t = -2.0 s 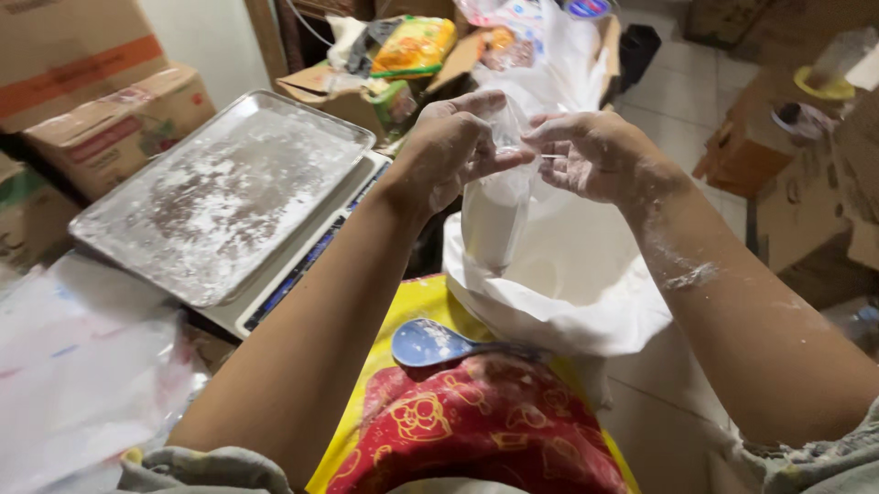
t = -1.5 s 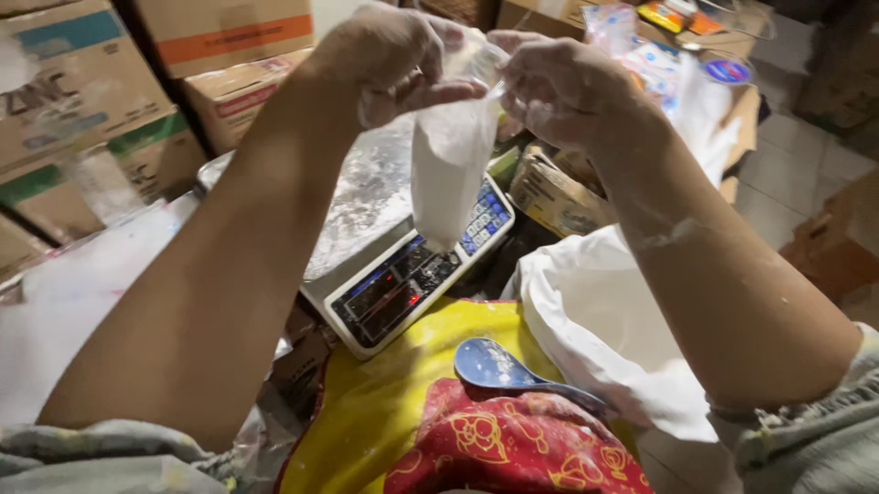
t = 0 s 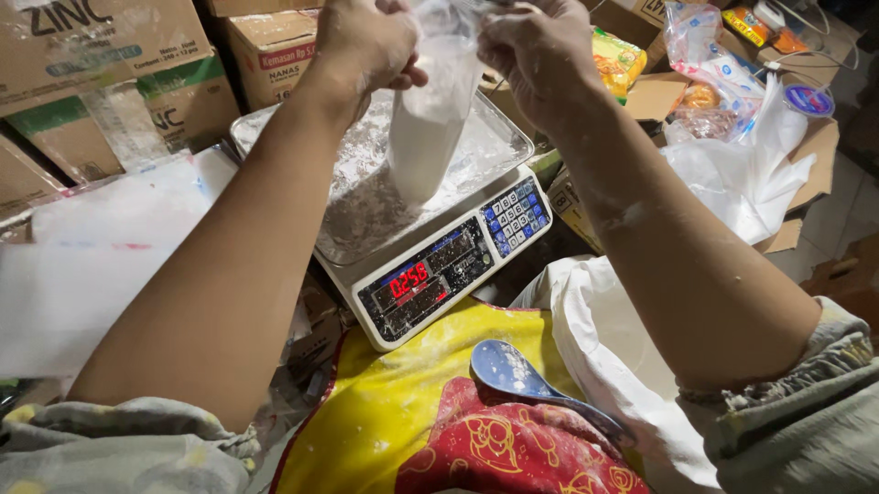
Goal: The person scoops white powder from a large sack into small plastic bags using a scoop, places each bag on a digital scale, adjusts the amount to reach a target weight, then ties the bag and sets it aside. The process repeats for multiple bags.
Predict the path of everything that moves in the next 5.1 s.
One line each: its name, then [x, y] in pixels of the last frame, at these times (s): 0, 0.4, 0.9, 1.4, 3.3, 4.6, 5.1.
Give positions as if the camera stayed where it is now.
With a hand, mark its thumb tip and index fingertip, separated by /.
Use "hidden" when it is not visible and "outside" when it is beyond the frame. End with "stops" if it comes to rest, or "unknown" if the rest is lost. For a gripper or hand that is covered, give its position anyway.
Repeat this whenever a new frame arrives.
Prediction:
blue plastic spoon: [522, 379] [522, 379] [522, 379] [519, 368] [464, 45] [523, 57] [524, 55]
left hand: [407, 30]/[412, 28] [414, 44]/[403, 56] [381, 12]/[383, 66] [348, 49]/[374, 97] [370, 82]/[380, 75] [350, 78]/[367, 90] [350, 79]/[379, 95]
right hand: [485, 26]/[492, 8] [470, 49]/[481, 24] [488, 163]/[487, 144] [555, 413]/[559, 381] [506, 29]/[523, 10] [582, 74]/[582, 62] [583, 72]/[584, 59]

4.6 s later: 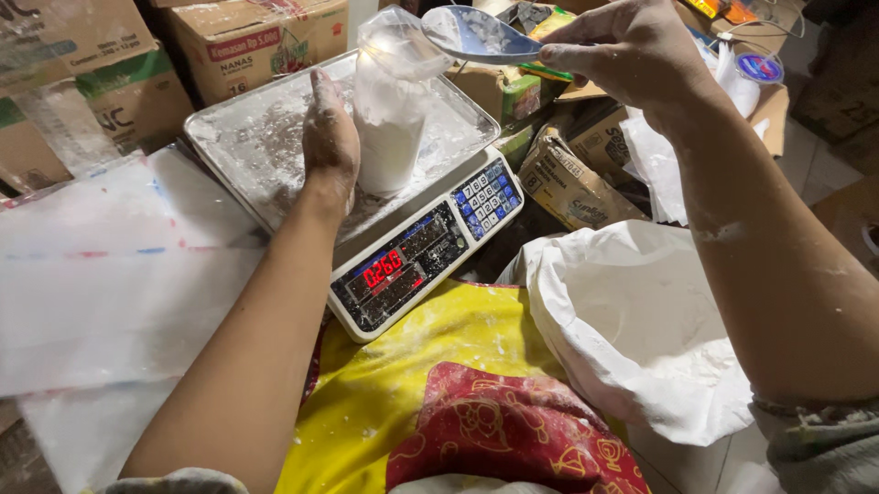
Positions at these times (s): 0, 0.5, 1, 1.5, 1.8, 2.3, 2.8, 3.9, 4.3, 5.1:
blue plastic spoon: [488, 40] [490, 37] [438, 55] [432, 76] [458, 62] [546, 121] [708, 249] [534, 323] [520, 345] [507, 361]
left hand: [311, 68]/[330, 81] [312, 69]/[343, 85] [311, 57]/[340, 69] [312, 58]/[328, 65] [303, 75]/[334, 84] [356, 118]/[385, 129] [595, 217]/[602, 238] [559, 188]/[567, 196] [498, 175]/[509, 184] [351, 93]/[338, 100]
right hand: [548, 55]/[547, 42] [548, 52]/[549, 39] [475, 52]/[470, 39] [475, 83]/[473, 69] [516, 80]/[514, 73] [600, 148]/[594, 140] [772, 266]/[764, 261] [623, 344]/[597, 328] [594, 386]/[568, 376] [465, 121]/[456, 103]

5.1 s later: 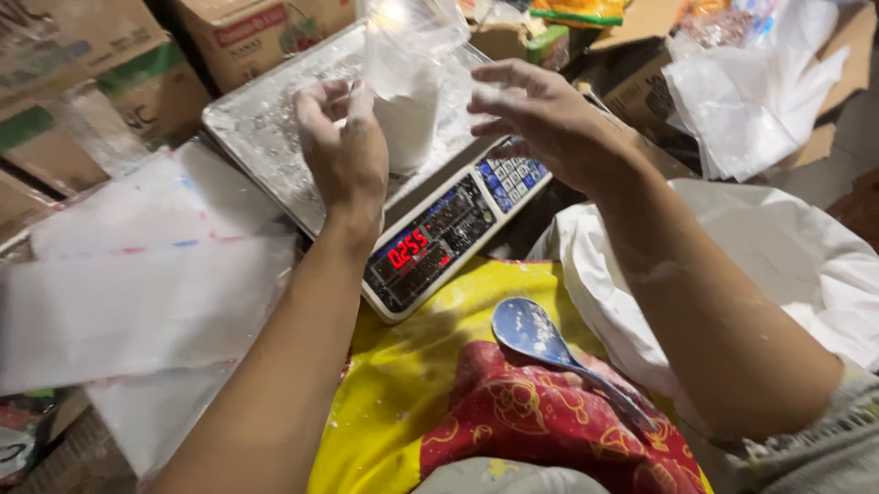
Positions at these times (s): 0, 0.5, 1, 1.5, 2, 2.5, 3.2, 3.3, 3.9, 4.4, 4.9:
small clear plastic bag of white powder: [407, 96] [414, 105] [412, 69] [410, 104] [433, 120] [506, 118] [532, 126] [533, 127] [529, 102] [547, 194] [497, 387]
left hand: [363, 80]/[353, 87] [410, 42]/[401, 49] outside outside [470, 64]/[446, 13] outside/[537, 22] outside/[582, 25] outside/[590, 20] [595, 3]/[605, 29] [565, 101]/[593, 99] [664, 312]/[606, 341]
right hand: [481, 98]/[473, 79] [457, 24]/[455, 24] outside [413, 61]/[412, 43] outside/[418, 28] outside outside outside outside [578, 83]/[609, 47] [702, 364]/[786, 288]

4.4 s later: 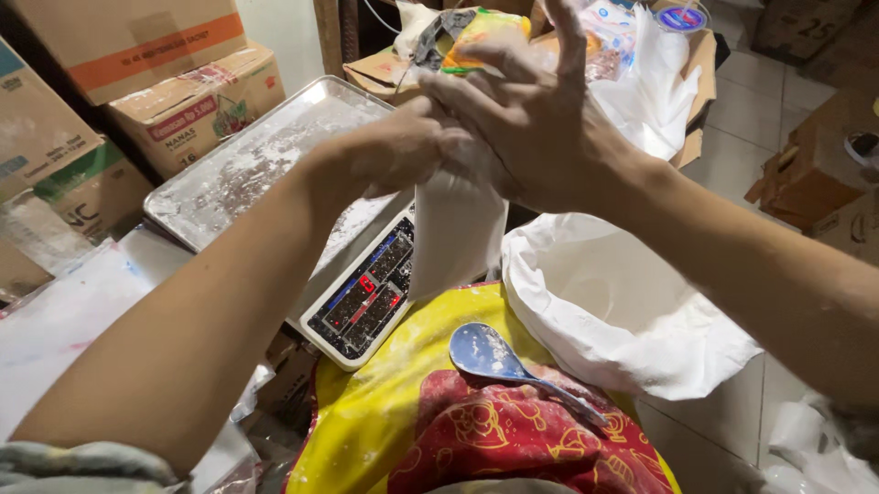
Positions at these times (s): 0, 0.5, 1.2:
small clear plastic bag of white powder: [457, 226] [419, 411] hidden
left hand: [457, 144]/[481, 137] [535, 318]/[501, 353] [507, 280]/[496, 313]
right hand: [444, 136]/[465, 102] [564, 356]/[618, 278] [617, 312]/[631, 307]

